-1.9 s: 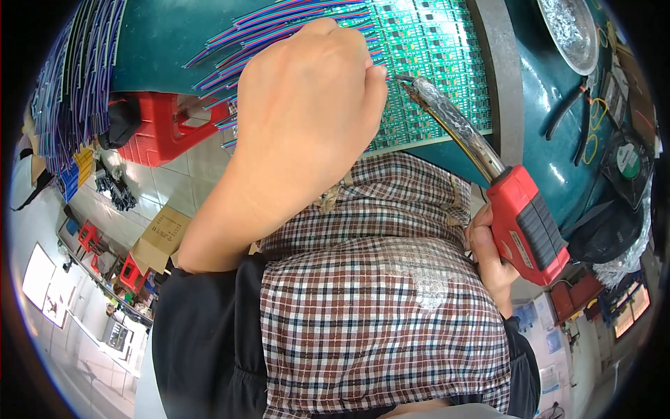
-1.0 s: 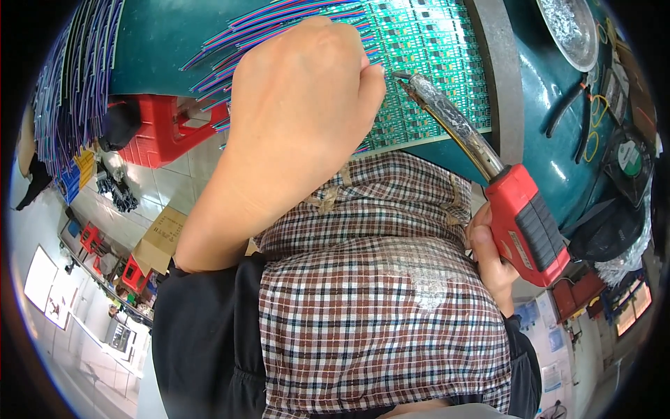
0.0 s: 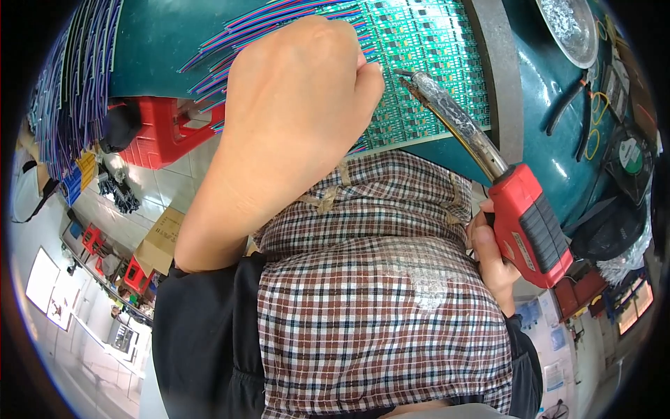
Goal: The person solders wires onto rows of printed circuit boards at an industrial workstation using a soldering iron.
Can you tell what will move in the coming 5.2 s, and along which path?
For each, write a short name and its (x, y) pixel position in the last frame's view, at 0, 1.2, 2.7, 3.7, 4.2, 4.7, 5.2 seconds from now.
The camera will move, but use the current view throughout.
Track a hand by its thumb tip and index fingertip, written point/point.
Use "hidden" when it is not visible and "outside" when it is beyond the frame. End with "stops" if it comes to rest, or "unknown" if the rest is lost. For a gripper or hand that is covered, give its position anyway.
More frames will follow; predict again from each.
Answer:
multicolored ribbon wire: (373, 62) (372, 62) (296, 68) hidden hidden hidden hidden
multicolored ribbon wire: hidden hidden outside (347, 91) (347, 94) (353, 93) (356, 93)
left hand: (368, 68)/(338, 69) (367, 72)/(337, 72) outside (367, 92)/(347, 85) (368, 83)/(343, 89) stops
right hand: (469, 229)/(478, 208) (473, 225)/(482, 213) (473, 218)/(477, 215) (478, 227)/(485, 221) (465, 229)/(474, 209) (465, 225)/(472, 213) (468, 229)/(476, 217)

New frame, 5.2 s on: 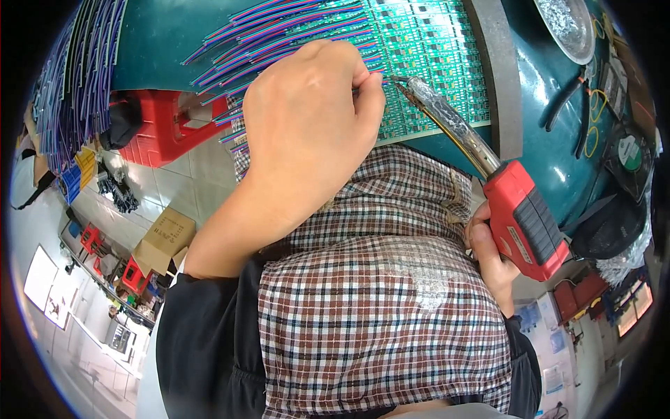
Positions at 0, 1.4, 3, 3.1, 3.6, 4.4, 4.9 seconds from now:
multicolored ribbon wire: (357, 89) (369, 76) (307, 77) (307, 77) hidden hidden hidden
left hand: (370, 77)/(347, 84) (369, 80)/(349, 88) outside outside (373, 89)/(350, 92) (371, 86)/(346, 94) (371, 88)/(346, 95)

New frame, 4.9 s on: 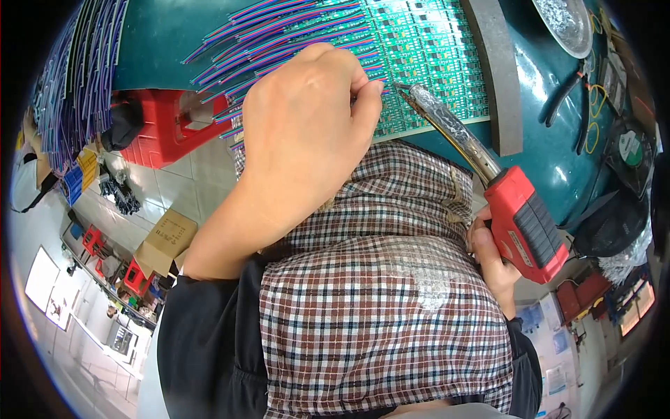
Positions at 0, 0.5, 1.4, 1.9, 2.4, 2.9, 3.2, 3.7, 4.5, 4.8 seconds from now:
red soldering gun: (506, 186) (503, 186) (504, 188) (506, 191) (513, 191) (520, 192) (530, 195) (525, 193) (531, 170) (536, 166)
multicolored ribbon wire: (355, 96) (354, 96) (358, 94) (373, 83) (373, 82) (375, 83) (353, 83) (314, 85) stops
left hand: (370, 86)/(345, 92) (374, 86)/(345, 90) (375, 84)/(347, 91) (375, 85)/(349, 94) (377, 87)/(349, 92) (374, 93)/(350, 95) (365, 64)/(345, 67) outside unknown
right hand: (471, 229)/(478, 217) (472, 229)/(477, 220) (472, 231)/(478, 221) (473, 233)/(480, 220) (476, 232)/(483, 221) (480, 232)/(491, 208) (483, 230)/(495, 205) (482, 224)/(494, 204) (492, 206)/(502, 184) (498, 201)/(506, 179)

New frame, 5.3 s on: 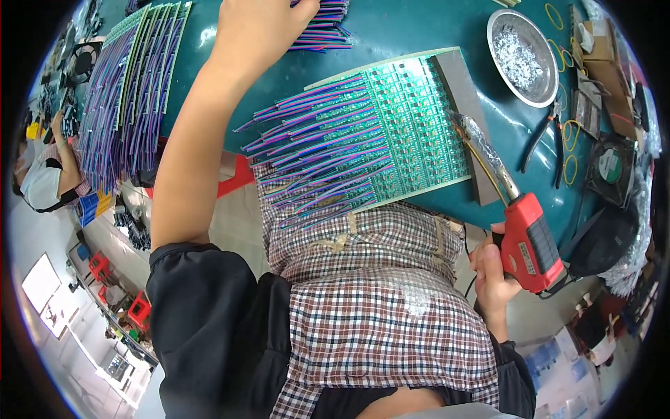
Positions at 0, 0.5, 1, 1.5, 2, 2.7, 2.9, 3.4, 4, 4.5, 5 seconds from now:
red soldering gun: (520, 208) (525, 210) (514, 223) (491, 241) (486, 237) (491, 239) stops
multicolored ribbon wire: hidden hidden (344, 149) (365, 177) (367, 174) stops
left hand: outside (313, 22)/(311, 18) (372, 147)/(361, 142) (382, 173)/(367, 177) (382, 170)/(365, 177) (378, 164)/(365, 172) stops
right hand: (486, 242)/(494, 224) (489, 244)/(497, 223) (478, 259)/(487, 236) (464, 278)/(466, 256) (462, 274)/(463, 262) (462, 276)/(466, 261) (463, 276)/(465, 265) (462, 276)/(467, 275) (462, 277)/(466, 273) (465, 278)/(463, 263) (463, 279)/(467, 266)

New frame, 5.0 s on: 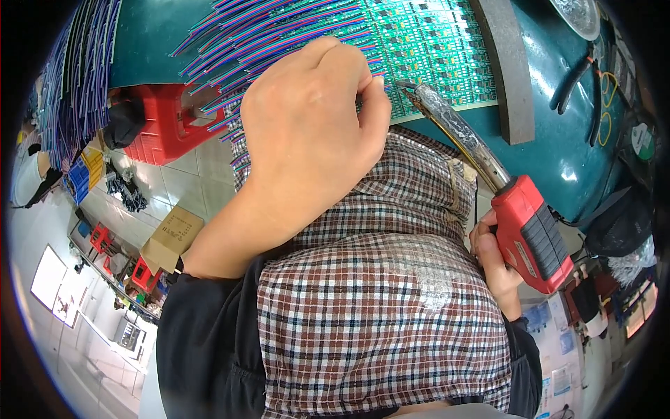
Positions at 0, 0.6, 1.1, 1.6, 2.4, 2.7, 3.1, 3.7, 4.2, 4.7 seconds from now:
red soldering gun: (513, 195) (512, 193) (513, 198) (518, 199) (515, 199) (515, 198) (525, 203) (522, 205) (506, 195) (513, 197)
multicolored ribbon wire: (360, 96) (358, 95) (360, 97) (362, 99) (322, 93) (322, 93) (322, 93) hidden hidden hidden
multicolored ribbon wire: hidden hidden hidden hidden hidden hidden outside (352, 110) stops
left hand: (367, 77)/(351, 91) (371, 78)/(350, 88) (373, 82)/(352, 91) (374, 84)/(352, 93) outside outside outside (373, 98)/(355, 99) (374, 98)/(351, 106) (374, 97)/(353, 107)
right hand: (475, 237)/(481, 221) (476, 235)/(482, 232) (476, 240)/(481, 225) (478, 240)/(485, 237) (475, 235)/(482, 235) (475, 234)/(482, 235) (479, 236)/(487, 231) (478, 242)/(484, 228) (474, 238)/(475, 224) (476, 238)/(480, 229)

